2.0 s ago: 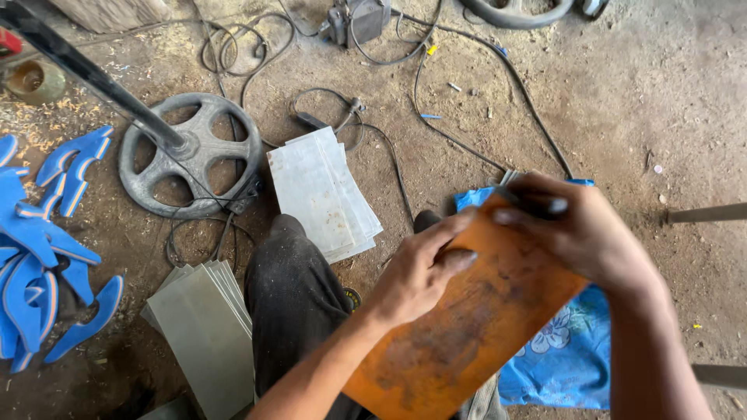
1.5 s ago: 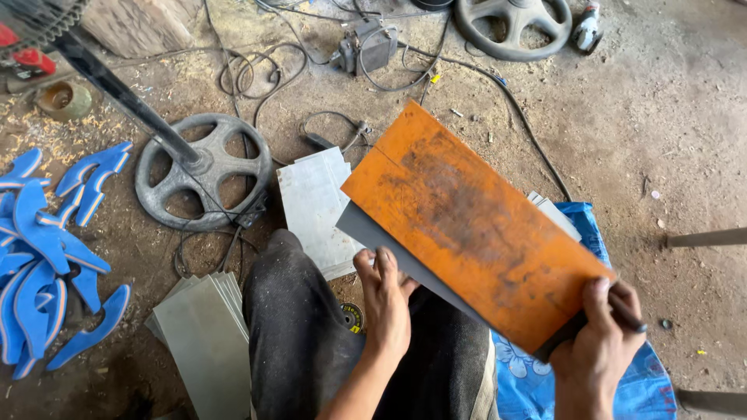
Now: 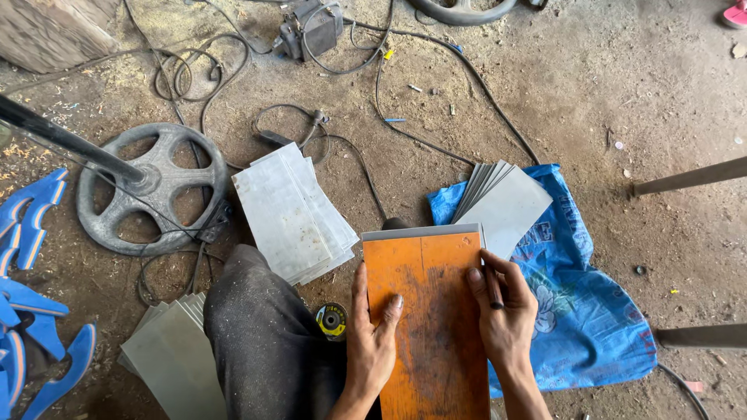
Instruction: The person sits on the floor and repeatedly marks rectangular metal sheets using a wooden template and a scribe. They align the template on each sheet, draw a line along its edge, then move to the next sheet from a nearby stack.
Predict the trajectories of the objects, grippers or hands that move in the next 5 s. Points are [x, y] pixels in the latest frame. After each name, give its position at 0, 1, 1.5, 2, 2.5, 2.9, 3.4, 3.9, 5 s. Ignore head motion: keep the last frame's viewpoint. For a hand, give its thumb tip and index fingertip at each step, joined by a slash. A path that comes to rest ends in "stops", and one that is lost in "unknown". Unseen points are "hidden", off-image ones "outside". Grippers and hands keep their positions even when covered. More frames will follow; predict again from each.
orange wooden template: [430, 327] [426, 325] [436, 331] [436, 328] [436, 330] [436, 331] [436, 331] [359, 298] [408, 333]
dark-handled metal scribe: [490, 278] [498, 265] [508, 235] [495, 231] [486, 232] [471, 213] [490, 181] [496, 262] [520, 288]
grey rectangular metal sheet: [423, 232] [419, 232] [425, 233] [421, 231] [420, 231] [418, 231] [430, 231] [285, 249] [391, 261]
left hand: [396, 301]/[363, 267] [392, 298]/[361, 265] [404, 298]/[372, 262] [407, 296]/[373, 260] [407, 297]/[375, 261] [408, 299]/[376, 262] [405, 296]/[374, 257] [413, 252]/[422, 221] [291, 353]/[258, 334]
right hand: [473, 275]/[484, 257] [486, 258]/[489, 241] [484, 223]/[487, 227] [469, 220]/[471, 226] [462, 221]/[467, 228] [442, 209]/[455, 214] [455, 183]/[456, 170] [466, 244]/[467, 239] [496, 299]/[507, 289]

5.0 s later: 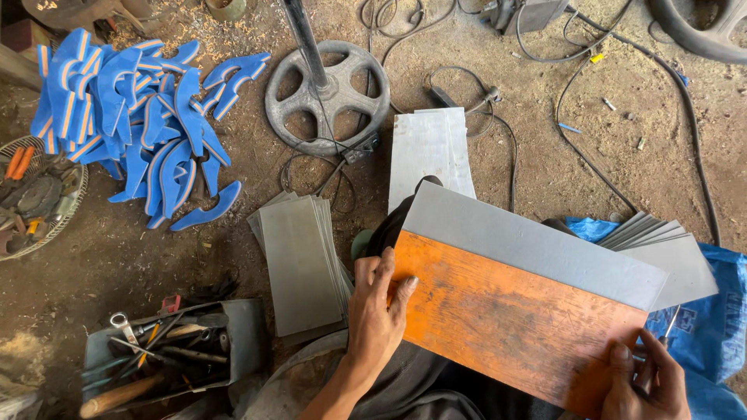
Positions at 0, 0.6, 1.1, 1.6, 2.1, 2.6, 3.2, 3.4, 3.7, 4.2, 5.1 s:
orange wooden template: [514, 324] [508, 325] [488, 320] [447, 314] [444, 313] [447, 316] [463, 334] [495, 332] [495, 331] [448, 318] [491, 325]
dark-handled metal scribe: [656, 354] [651, 353] [628, 354] [632, 360] [629, 357] [627, 357] [622, 381] [637, 357] [636, 349] [624, 353] [534, 266]
grey rectangular metal sheet: [531, 251] [527, 252] [508, 245] [481, 243] [481, 242] [483, 243] [498, 254] [520, 259] [522, 258] [482, 244] [519, 241]
left hand: [411, 277]/[389, 247] [403, 283]/[382, 245] [391, 271]/[373, 244] [375, 271]/[360, 245] [371, 270]/[358, 243] [376, 273]/[360, 246] [386, 275]/[370, 249] [391, 272]/[375, 246] [394, 272]/[376, 244] [384, 273]/[370, 244] [488, 335]/[460, 263]
right hand: [618, 349]/[637, 346] [616, 355]/[635, 354] [599, 348]/[624, 339] [594, 357]/[613, 344] [588, 361]/[608, 348] [587, 362]/[606, 350] [597, 379]/[622, 367] [601, 359]/[617, 360] [598, 347]/[611, 351] [588, 361]/[607, 350] [530, 263]/[527, 255]

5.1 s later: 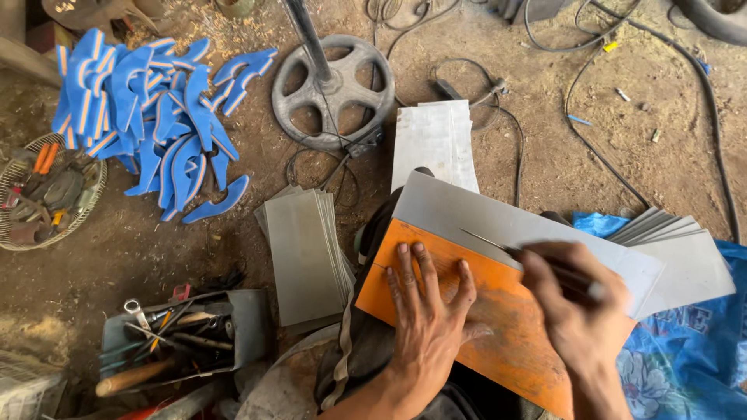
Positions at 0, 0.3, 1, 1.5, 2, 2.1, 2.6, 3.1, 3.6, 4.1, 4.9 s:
orange wooden template: [496, 321] [491, 321] [470, 310] [465, 309] [478, 387] [482, 396] [457, 355] stops
dark-handled metal scribe: [539, 264] [465, 233] [586, 292] [699, 346] [608, 250] [560, 237] [490, 215] [610, 256] [591, 248] [582, 251] [525, 255]
grey rectangular metal sheet: [525, 237] [542, 244] [501, 234] [496, 234] [500, 264] [496, 265] [418, 157] [300, 242] stops
grey rectangular metal sheet: [426, 142] [426, 142] [426, 142] [426, 142] [426, 142] [426, 142] [426, 142] [426, 142] [425, 154] [422, 149] [426, 244]
left hand: [493, 331]/[465, 260] [485, 326]/[463, 261] [483, 324]/[454, 255] [482, 328]/[460, 253] [488, 387]/[469, 351] [485, 376]/[468, 344] [352, 164]/[352, 151] [281, 226]/[260, 220] [414, 182]/[399, 175] [414, 173]/[409, 174] [433, 332]/[421, 327]
right hand: [535, 260]/[533, 252] [452, 230]/[455, 226] [566, 286]/[569, 286] [679, 337]/[680, 331] [582, 242]/[584, 218] [551, 230]/[552, 212] [477, 208]/[484, 194] [595, 276]/[598, 268] [570, 256]/[576, 251] [561, 254]/[567, 245] [501, 247]/[516, 235]

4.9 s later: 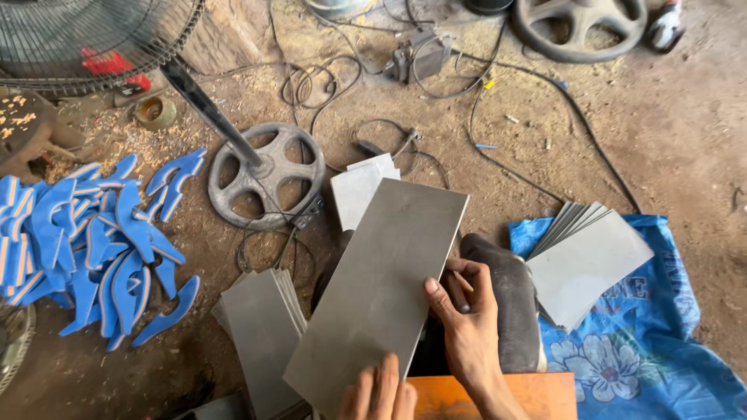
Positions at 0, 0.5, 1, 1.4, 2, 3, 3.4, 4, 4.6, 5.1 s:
orange wooden template: [508, 398] [508, 398] [538, 352] [525, 350] [505, 346] [501, 341] [503, 344] [497, 343] [507, 343] [506, 342]
dark-handled metal scribe: [458, 286] [467, 349] [643, 342] [607, 363] [580, 314] [568, 323] [573, 326] [565, 323] [628, 268] [578, 261]
grey rectangular metal sheet: [379, 297] [357, 326] [302, 322] [456, 304] [507, 246] [498, 254] [503, 253] [498, 253] [507, 253] [501, 253]
left hand: [405, 382]/[393, 381] [315, 275]/[312, 251] [230, 282]/[226, 271] [448, 285]/[440, 264] [472, 297]/[454, 262] [473, 303]/[446, 269] [477, 299]/[453, 265] [472, 297]/[449, 265] [483, 299]/[458, 266] [483, 299]/[458, 266]
right hand: [435, 285]/[446, 270] [448, 351]/[443, 334] [594, 336]/[590, 321] [582, 344]/[582, 340] [555, 332]/[567, 313] [543, 334]/[556, 314] [546, 337]/[560, 318] [542, 336]/[554, 317] [607, 265]/[611, 256] [548, 252]/[551, 253]

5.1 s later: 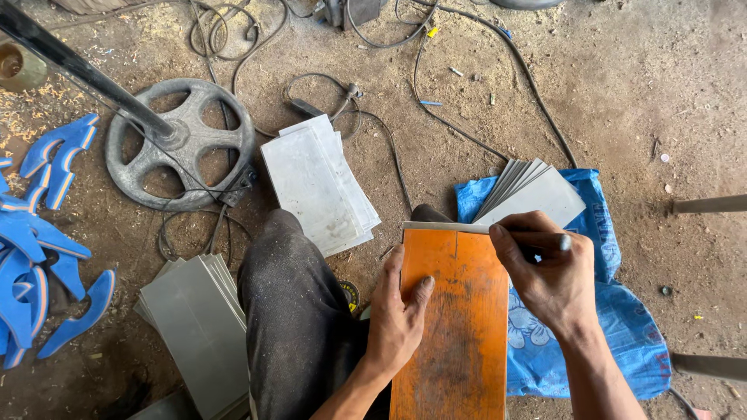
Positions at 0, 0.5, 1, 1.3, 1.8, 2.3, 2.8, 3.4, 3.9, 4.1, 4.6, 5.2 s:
orange wooden template: [453, 324] [454, 325] [453, 325] [453, 326] [463, 332] [496, 198] [448, 318] [442, 329] [450, 316] [453, 316] [456, 322] [459, 319]
dark-handled metal scribe: [525, 238] [521, 237] [518, 236] [515, 224] [479, 210] [687, 276] [541, 283] [513, 307] [525, 304] [527, 307] stops
grey rectangular metal sheet: [447, 226] [446, 226] [445, 226] [443, 226] hidden hidden hidden hidden [455, 225] [458, 228] stops
left hand: [429, 281]/[402, 246] [430, 281]/[405, 244] [431, 282]/[405, 246] [430, 282]/[403, 246] [458, 272]/[445, 232] [409, 247]/[417, 243] [401, 272]/[380, 239] [407, 301]/[380, 264] [414, 294]/[390, 256] [417, 295]/[394, 256] [420, 297]/[398, 257] [421, 294]/[400, 256]
right hand: [495, 231]/[497, 230] [494, 230]/[496, 228] [491, 228]/[494, 230] [484, 219]/[490, 220] [473, 215]/[467, 194] [663, 240]/[654, 245] [529, 284]/[530, 263] [496, 297]/[507, 272] [504, 296]/[518, 271] stops

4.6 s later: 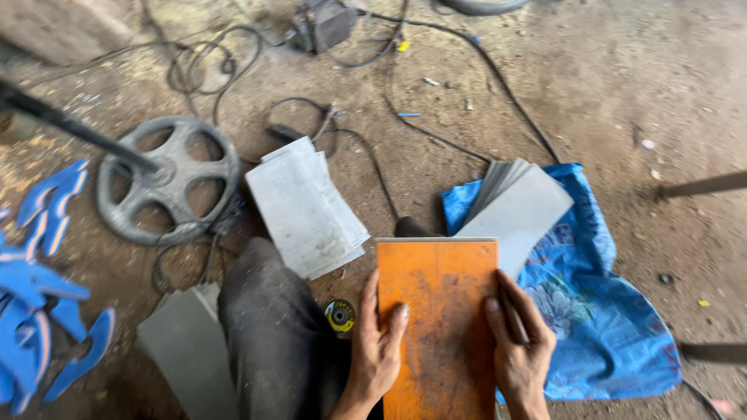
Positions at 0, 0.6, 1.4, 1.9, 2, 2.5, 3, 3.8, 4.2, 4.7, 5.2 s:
orange wooden template: [438, 331] [440, 328] [442, 334] [442, 331] [442, 331] [443, 332] [370, 297] [361, 337] [359, 351] stops
dark-handled metal scribe: [511, 315] [511, 311] [525, 244] [507, 240] [508, 239] [507, 214] [519, 249] [497, 305] [499, 322] [505, 320] [506, 317]
grey rectangular metal sheet: [437, 239] [436, 238] [434, 239] [427, 238] [427, 238] [439, 236] [409, 245] [358, 261] stops
left hand: [400, 310]/[376, 272] [399, 307]/[378, 271] [407, 309]/[382, 270] [409, 308]/[386, 271] [408, 307]/[386, 271] [409, 305]/[386, 268] [421, 245]/[437, 211] [274, 342]/[235, 324] [267, 350]/[233, 332] [263, 353]/[233, 337] [267, 347]/[238, 332]
right hand: [491, 304]/[503, 278] [487, 300]/[499, 274] [503, 239]/[504, 236] [477, 233]/[482, 234] [477, 231]/[482, 234] [479, 207]/[481, 199] [478, 241]/[483, 229] [467, 301]/[485, 280] [474, 327]/[485, 302] [480, 327]/[490, 305] [484, 323]/[494, 301]

